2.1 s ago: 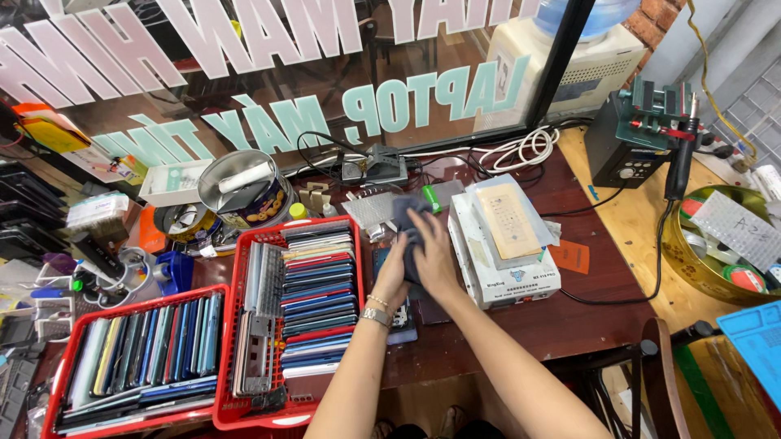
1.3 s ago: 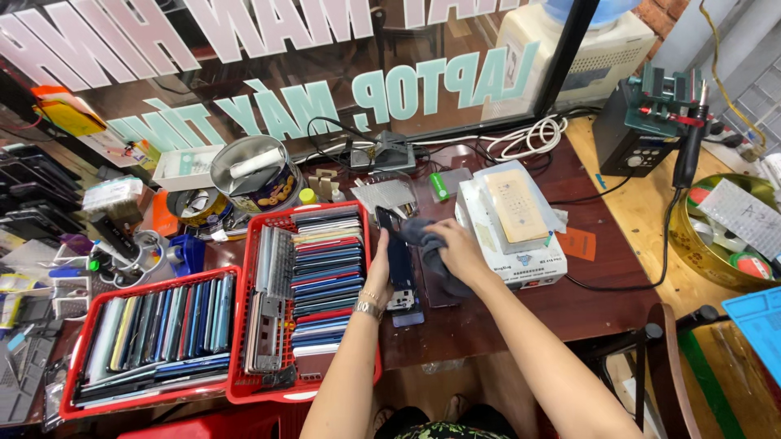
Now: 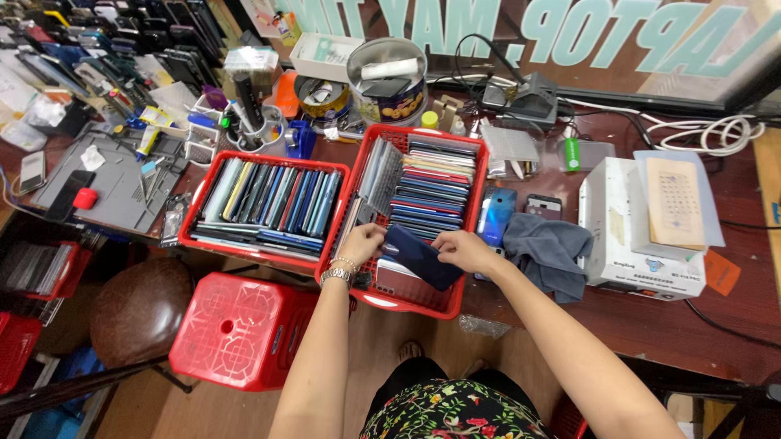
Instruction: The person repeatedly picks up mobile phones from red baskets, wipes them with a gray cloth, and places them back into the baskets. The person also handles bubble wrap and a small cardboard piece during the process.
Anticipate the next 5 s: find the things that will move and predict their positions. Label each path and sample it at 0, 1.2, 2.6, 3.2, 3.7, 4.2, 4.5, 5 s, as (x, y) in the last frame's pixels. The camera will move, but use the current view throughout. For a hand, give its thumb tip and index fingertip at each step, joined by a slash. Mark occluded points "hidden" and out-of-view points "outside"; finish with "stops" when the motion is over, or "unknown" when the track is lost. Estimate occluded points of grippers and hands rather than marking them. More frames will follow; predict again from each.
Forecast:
gray cloth: (547, 252) (544, 245) (563, 232) (544, 218) (523, 188) (504, 245) (544, 253) (547, 260)
dark navy phone back cover: (421, 256) (395, 278) hidden hidden hidden hidden hidden hidden
glossy teal-blue phone back cover: (497, 216) (497, 216) (517, 191) (518, 181) (507, 191) (495, 202) (469, 192) (415, 268)
left hand: (383, 234)/(388, 233) (490, 217)/(485, 208) (512, 201)/(501, 184) (510, 191)/(515, 182) (504, 203)/(511, 193) (491, 188)/(487, 175) (447, 180)/(440, 172) (381, 230)/(386, 225)
right hand: (440, 258)/(436, 248) (526, 264)/(541, 230) (585, 235)/(580, 214) (551, 229)/(560, 201) (541, 215)/(543, 180) (514, 216)/(513, 194) (533, 226)/(544, 203) (444, 263)/(439, 250)

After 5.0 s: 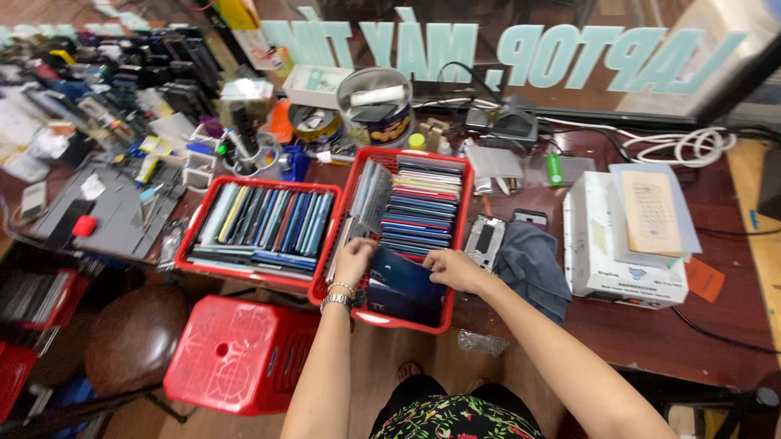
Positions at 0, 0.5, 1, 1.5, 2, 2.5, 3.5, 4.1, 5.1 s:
gray cloth: (532, 268) (532, 268) (524, 257) (542, 267) (529, 220) (535, 216) (539, 264) stops
glossy teal-blue phone back cover: (405, 284) (405, 310) (389, 302) hidden hidden hidden hidden hidden hidden
black phone cover with diagonal line and silver inside: (484, 241) (484, 241) (497, 235) (494, 232) (507, 234) (487, 231) (409, 280) (392, 305) (403, 295)
left hand: (371, 248)/(375, 243) (373, 269)/(368, 268) (490, 246)/(484, 228) (500, 257)/(481, 225) (488, 214)/(509, 222) (464, 218)/(491, 228) (390, 278)/(382, 254) (382, 291)/(371, 288) (391, 297)/(361, 246)
right hand: (432, 278)/(428, 265) (421, 300)/(418, 290) (520, 282)/(532, 241) (559, 269)/(560, 241) (541, 239)/(539, 208) (546, 212)/(548, 177) (428, 281)/(426, 269) (420, 311)/(414, 287) (426, 299)/(420, 276)

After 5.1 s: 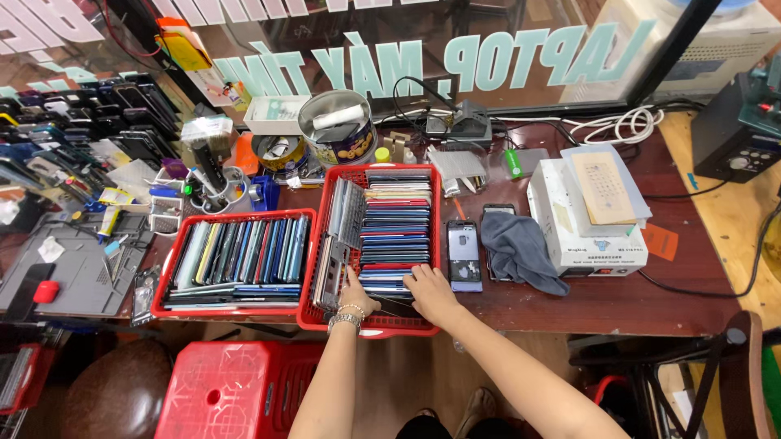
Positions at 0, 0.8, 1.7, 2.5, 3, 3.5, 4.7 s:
gray cloth: (519, 248) (509, 242) (500, 246) (526, 265) (508, 218) (535, 270) (535, 270)
lavender phone back cover: (464, 252) (464, 248) (476, 231) (497, 227) (476, 230) (483, 242) (447, 236)
left hand: (381, 309)/(344, 265) (464, 276)/(468, 261) (484, 257)/(473, 233) (476, 232)/(478, 229) (478, 224)/(480, 215) (503, 238)/(479, 216) (426, 206)/(460, 202)
right hand: (417, 303)/(407, 282) (516, 269)/(510, 237) (493, 251)/(500, 239) (535, 240)/(534, 234) (512, 249)/(512, 243) (513, 209)/(502, 215) (508, 212)/(500, 220)

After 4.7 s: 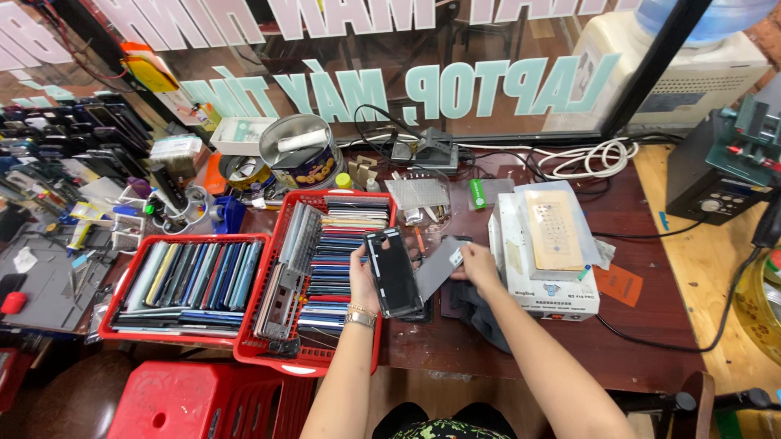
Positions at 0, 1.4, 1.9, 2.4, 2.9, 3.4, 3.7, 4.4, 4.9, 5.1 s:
gray cloth: (478, 311) (465, 293) (455, 321) (455, 321) (455, 321) (455, 296) (458, 281) (441, 260) (415, 287) (413, 295)
lavender phone back cover: (393, 272) (401, 261) (342, 306) (335, 333) (327, 342) stops
pale green gradient phone back cover: (439, 267) (394, 296) (394, 296) (394, 296) (394, 296) (415, 275) (420, 269) (426, 239) (398, 261) (389, 260)
left hand: (363, 244)/(399, 241) (373, 270)/(376, 248) (287, 309)/(278, 292) (304, 334)/(300, 316) (349, 302)/(345, 283) (429, 295)/(416, 264) (423, 295)/(417, 265) (438, 259)/(443, 242) (402, 281)/(410, 260) (386, 279)/(384, 258)
right hand: (462, 248)/(455, 255) (465, 323)/(454, 291) (350, 331)/(349, 320) (342, 346)/(339, 342) (385, 309)/(389, 298) (456, 325)/(451, 271) (473, 304)/(452, 272) (443, 265)/(444, 235) (414, 272)/(422, 242) (405, 275)/(417, 248)

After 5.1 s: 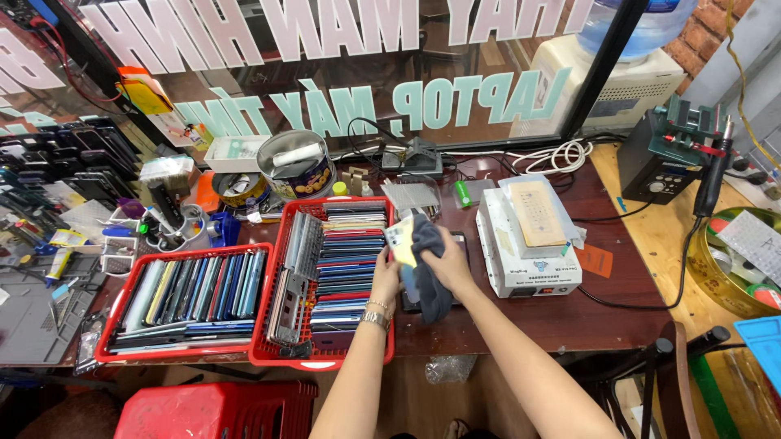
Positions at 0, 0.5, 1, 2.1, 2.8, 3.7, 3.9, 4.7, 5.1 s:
gray cloth: (430, 268) (417, 280) (441, 262) (466, 262) (466, 262) (466, 262) (462, 273) (460, 254) (481, 233)
pale green gradient phone back cover: (403, 241) (388, 236) (395, 256) (368, 267) (345, 328) (340, 339) stops
left hand: (400, 261)/(393, 244) (388, 235)/(380, 235) (380, 247)/(372, 245) (338, 263)/(331, 252) (309, 314)/(306, 318) (401, 260)/(398, 254) (434, 264)/(425, 248) (447, 272)/(426, 252) (450, 278)/(437, 272)
right hand: (422, 250)/(429, 226) (406, 257)/(399, 249) (429, 244)/(446, 226) (390, 271)/(383, 263) (364, 314)/(356, 314) (433, 272)/(432, 260) (467, 268)/(466, 244) (472, 247)/(475, 236) (493, 210)/(503, 197)

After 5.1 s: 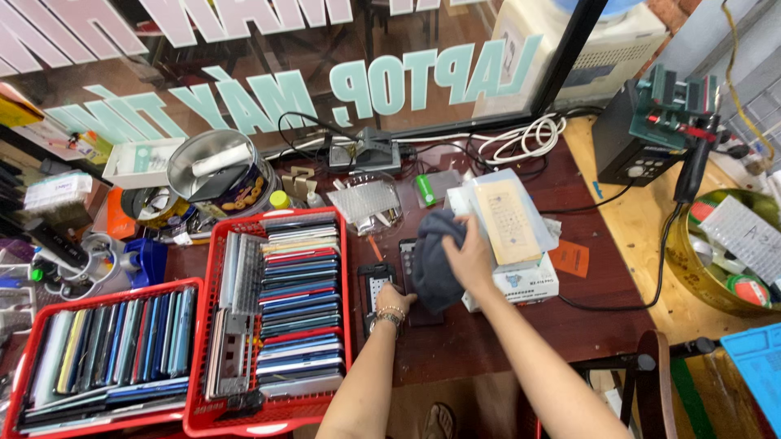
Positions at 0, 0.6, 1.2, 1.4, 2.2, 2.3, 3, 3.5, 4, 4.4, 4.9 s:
gray cloth: (437, 259) (450, 254) (421, 272) (409, 268) (377, 296) (406, 294) (361, 357) (361, 357) (361, 357) (359, 337) (429, 277)
burgundy phone back cover: (412, 280) (416, 272) (385, 261) (389, 280) (353, 285) (351, 289) (326, 307) (286, 390) (285, 405) (302, 399) (302, 399)
left hand: (411, 298)/(397, 291) (436, 301)/(403, 277) (397, 278)/(397, 257) (387, 285)/(392, 258) (337, 283)/(351, 263) (325, 289)/(340, 268) (318, 312)/(315, 282) (254, 374)/(248, 371) (252, 387)/(247, 377) (298, 319)/(292, 311) (373, 268)/(365, 260)
right hand: (447, 237)/(458, 220) (452, 248)/(459, 228) (419, 267)/(422, 248) (410, 258)/(411, 243) (380, 302)/(383, 272) (404, 285)/(411, 261) (370, 314)/(368, 316) (321, 384)/(315, 372) (315, 385)/(305, 382) (359, 332)/(362, 289) (448, 287)/(444, 267)

